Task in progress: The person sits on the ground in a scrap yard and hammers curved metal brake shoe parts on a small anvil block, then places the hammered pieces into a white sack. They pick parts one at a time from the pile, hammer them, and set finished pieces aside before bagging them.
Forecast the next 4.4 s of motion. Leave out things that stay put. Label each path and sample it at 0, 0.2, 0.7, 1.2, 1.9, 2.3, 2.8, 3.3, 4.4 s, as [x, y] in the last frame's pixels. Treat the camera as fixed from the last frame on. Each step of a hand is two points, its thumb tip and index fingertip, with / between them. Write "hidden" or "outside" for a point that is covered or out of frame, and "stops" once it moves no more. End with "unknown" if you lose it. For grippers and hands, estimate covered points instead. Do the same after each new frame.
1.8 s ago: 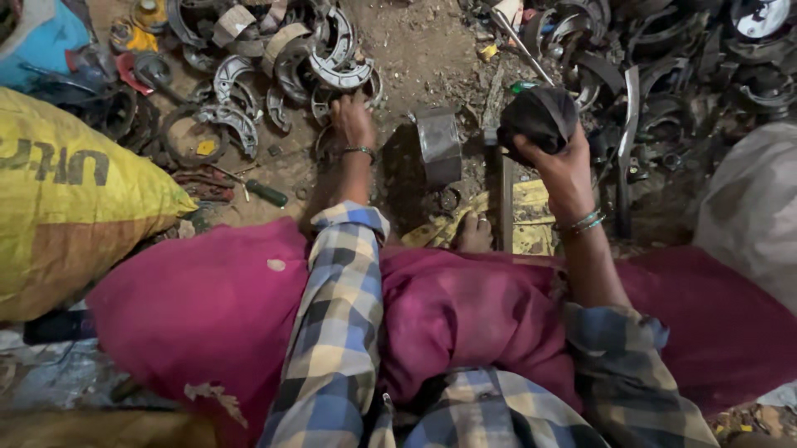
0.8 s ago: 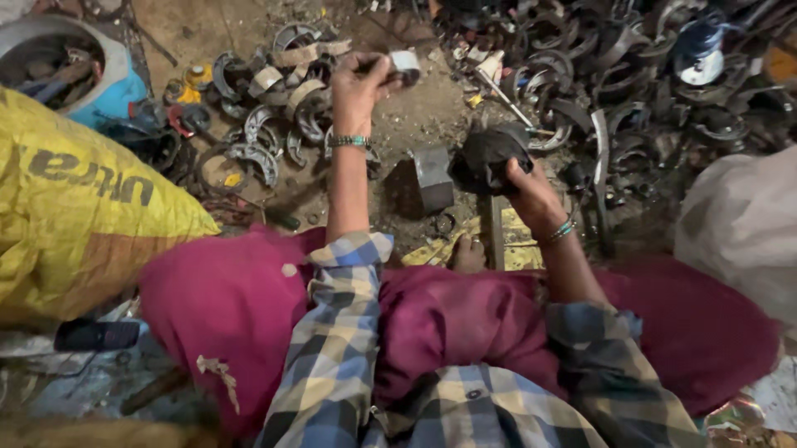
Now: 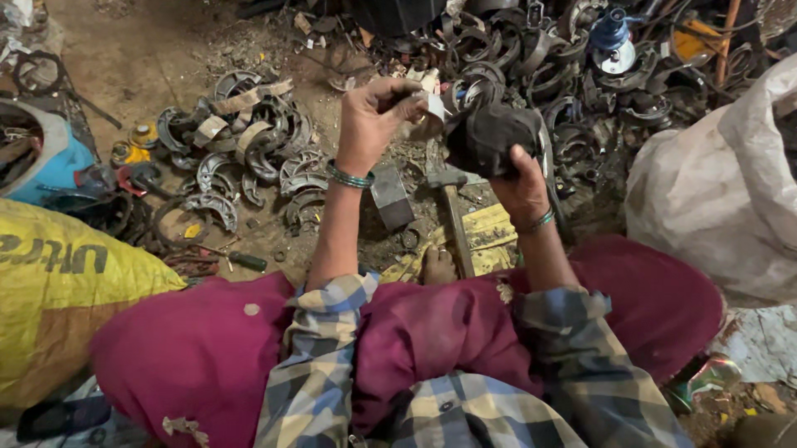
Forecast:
black cloth rag: [491, 138] [473, 153] [463, 162] [484, 178] [492, 171] [499, 174] [493, 166] [501, 161] [397, 171]
curved metal brake shoe: [426, 109] [435, 116] [456, 120] [450, 154] [467, 129] [487, 144] [468, 131] [491, 136] [415, 161]
left hand: [419, 100]/[421, 87] [430, 100]/[429, 94] [447, 106]/[447, 102] [451, 116]/[456, 113] [451, 111]/[456, 113] [481, 114]/[485, 117] [455, 109]/[459, 107] [484, 112]/[484, 107] [415, 183]/[408, 154]
right hand: [516, 151]/[500, 120] [473, 177]/[487, 129] [455, 187]/[486, 122] [510, 155]/[494, 142] [516, 140]/[487, 145] [498, 147]/[502, 138] [531, 141]/[494, 134] [490, 177]/[489, 161] [413, 196]/[441, 145]

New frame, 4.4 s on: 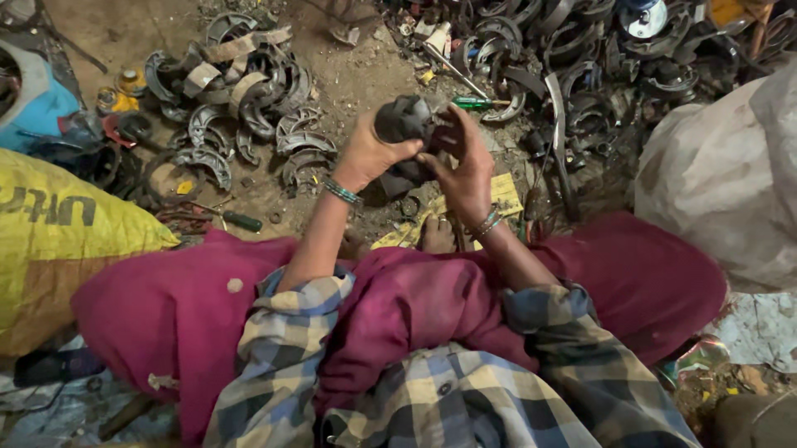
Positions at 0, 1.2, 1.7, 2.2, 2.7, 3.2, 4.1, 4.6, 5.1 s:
black cloth rag: [403, 131] [352, 158] [365, 174] [375, 171] [381, 167] [389, 166] stops
curved metal brake shoe: [423, 122] [365, 145] [374, 160] [381, 159] [382, 153] [396, 156] [398, 149] [389, 145] [389, 145]
wooden-handled hammer: hidden [455, 167] [459, 168] [463, 162] [467, 146] [422, 135] [411, 92] [405, 58] [400, 115]
left hand: [421, 145]/[416, 113] [367, 169]/[354, 141] [378, 184]/[366, 152] [384, 181]/[371, 149] [385, 178]/[375, 150] [394, 176]/[381, 147] [392, 172]/[384, 139] [383, 167]/[380, 136] [383, 178]/[379, 148]
right hand: [419, 159]/[451, 106] [431, 182]/[431, 162] [453, 188]/[475, 193] [448, 190]/[481, 175] [465, 162]/[477, 169] [442, 166]/[450, 158] [478, 122]/[488, 92] [494, 88]/[509, 59] [428, 149]/[439, 143]

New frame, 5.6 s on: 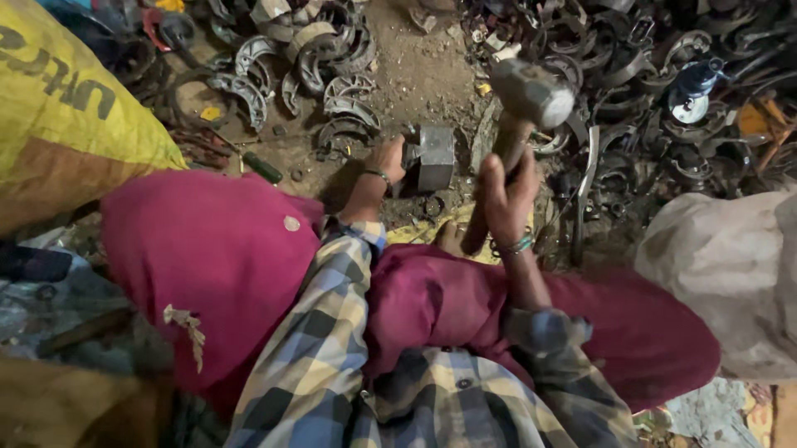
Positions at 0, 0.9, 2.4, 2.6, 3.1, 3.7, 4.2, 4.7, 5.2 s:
black cloth rag: [410, 157] [414, 157] [407, 156] [404, 156] [411, 154] [389, 158] [397, 144] [414, 149] [447, 150]
curved metal brake shoe: [413, 144] [417, 144] [410, 144] [411, 143] [412, 142] [398, 141] [404, 124] [416, 121] [464, 155]
wooden-handled hammer: [518, 124] [641, 99] [622, 94] [452, 153] [640, 86] [487, 133] [487, 156] [500, 178] [500, 180]
left hand: [400, 164]/[403, 141] [406, 163]/[407, 134] [397, 161]/[401, 132] [401, 156]/[402, 121] [399, 157]/[405, 132] [395, 160]/[388, 120] [400, 161]/[417, 120] [411, 161]/[427, 110] [442, 173]/[464, 115]
right hand: [492, 152]/[500, 145] [570, 123]/[593, 108] [554, 98]/[594, 75] [445, 176]/[466, 162] [590, 109]/[613, 86] [469, 161]/[482, 161] [471, 177]/[475, 185] [498, 192]/[507, 186] [489, 182]/[509, 170]

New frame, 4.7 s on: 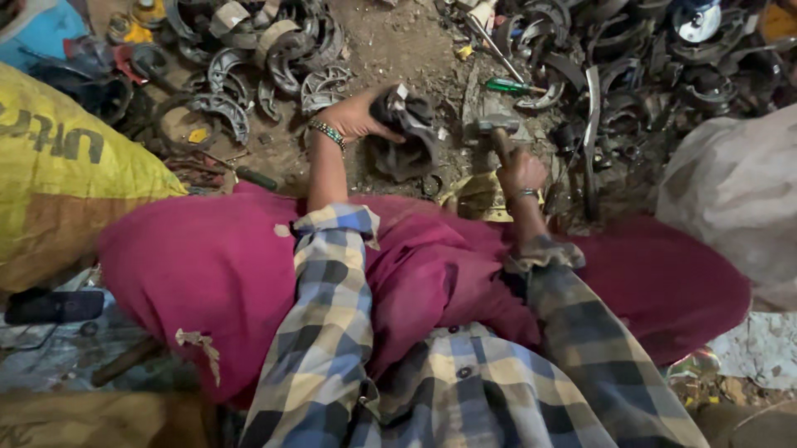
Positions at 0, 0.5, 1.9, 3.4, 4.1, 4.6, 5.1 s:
black cloth rag: [403, 129] [439, 124] [460, 126] [490, 232] stops
curved metal brake shoe: [400, 100] [455, 126] hidden hidden hidden hidden hidden
metal anvil block: [418, 147] [418, 147] hidden [429, 130] [432, 126] [434, 130] [435, 124]
left hand: [402, 142]/[410, 86] [436, 148]/[448, 83] [462, 142]/[466, 105] [381, 174]/[380, 140] [409, 139]/[396, 130] [403, 135]/[393, 124] [407, 125]/[404, 118]
right hand: [501, 156]/[511, 148] [489, 148]/[508, 131] [444, 160]/[482, 98] [411, 153]/[428, 92] [426, 144]/[442, 83] [415, 148]/[440, 93] [426, 156]/[441, 96]

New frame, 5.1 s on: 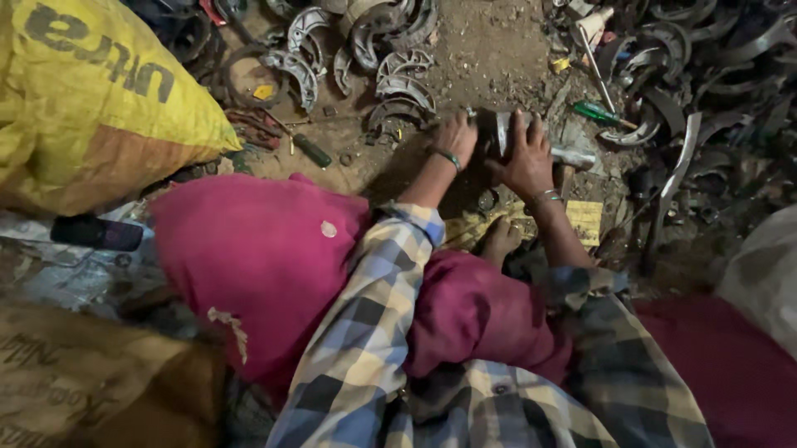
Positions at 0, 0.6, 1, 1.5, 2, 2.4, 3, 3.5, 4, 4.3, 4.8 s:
metal anvil block: [506, 134] [513, 149] stops
curved metal brake shoe: hidden hidden hidden hidden hidden [380, 8] [561, 59] [607, 104] [528, 85] [409, 57] [408, 81]
left hand: [470, 125]/[468, 117] [384, 53]/[378, 68] [385, 50]/[384, 47] [408, 56]/[410, 33] [414, 47]/[406, 33] outside [514, 22]/[516, 37] [562, 57]/[566, 62] [516, 70]/[517, 51] [416, 37]/[404, 46] [371, 20]/[353, 28]
right hand: [485, 163]/[518, 106] [531, 228]/[535, 190] [522, 230]/[526, 191] [522, 233]/[526, 195] [523, 230]/[528, 193] [525, 225]/[528, 188] [563, 164]/[572, 140] [589, 163]/[607, 137] [571, 166]/[575, 147] [556, 177]/[556, 160] [535, 199]/[536, 175]

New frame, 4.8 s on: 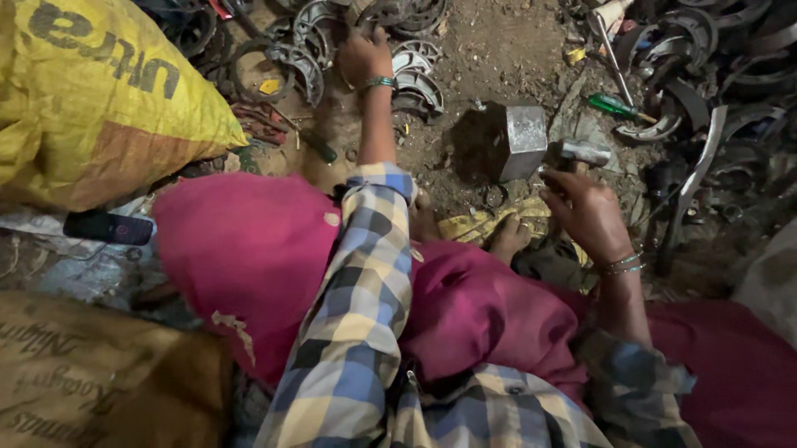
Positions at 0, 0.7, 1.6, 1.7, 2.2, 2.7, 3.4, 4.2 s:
curved metal brake shoe: hidden hidden outside outside outside [611, 113] [785, 144] hidden
right hand: [543, 196]/[545, 171] [538, 203]/[543, 180] [547, 194]/[550, 173] [548, 190]/[552, 172] [563, 170]/[579, 143] [629, 155]/[610, 148] [795, 191]/[762, 178] [631, 179]/[640, 154]

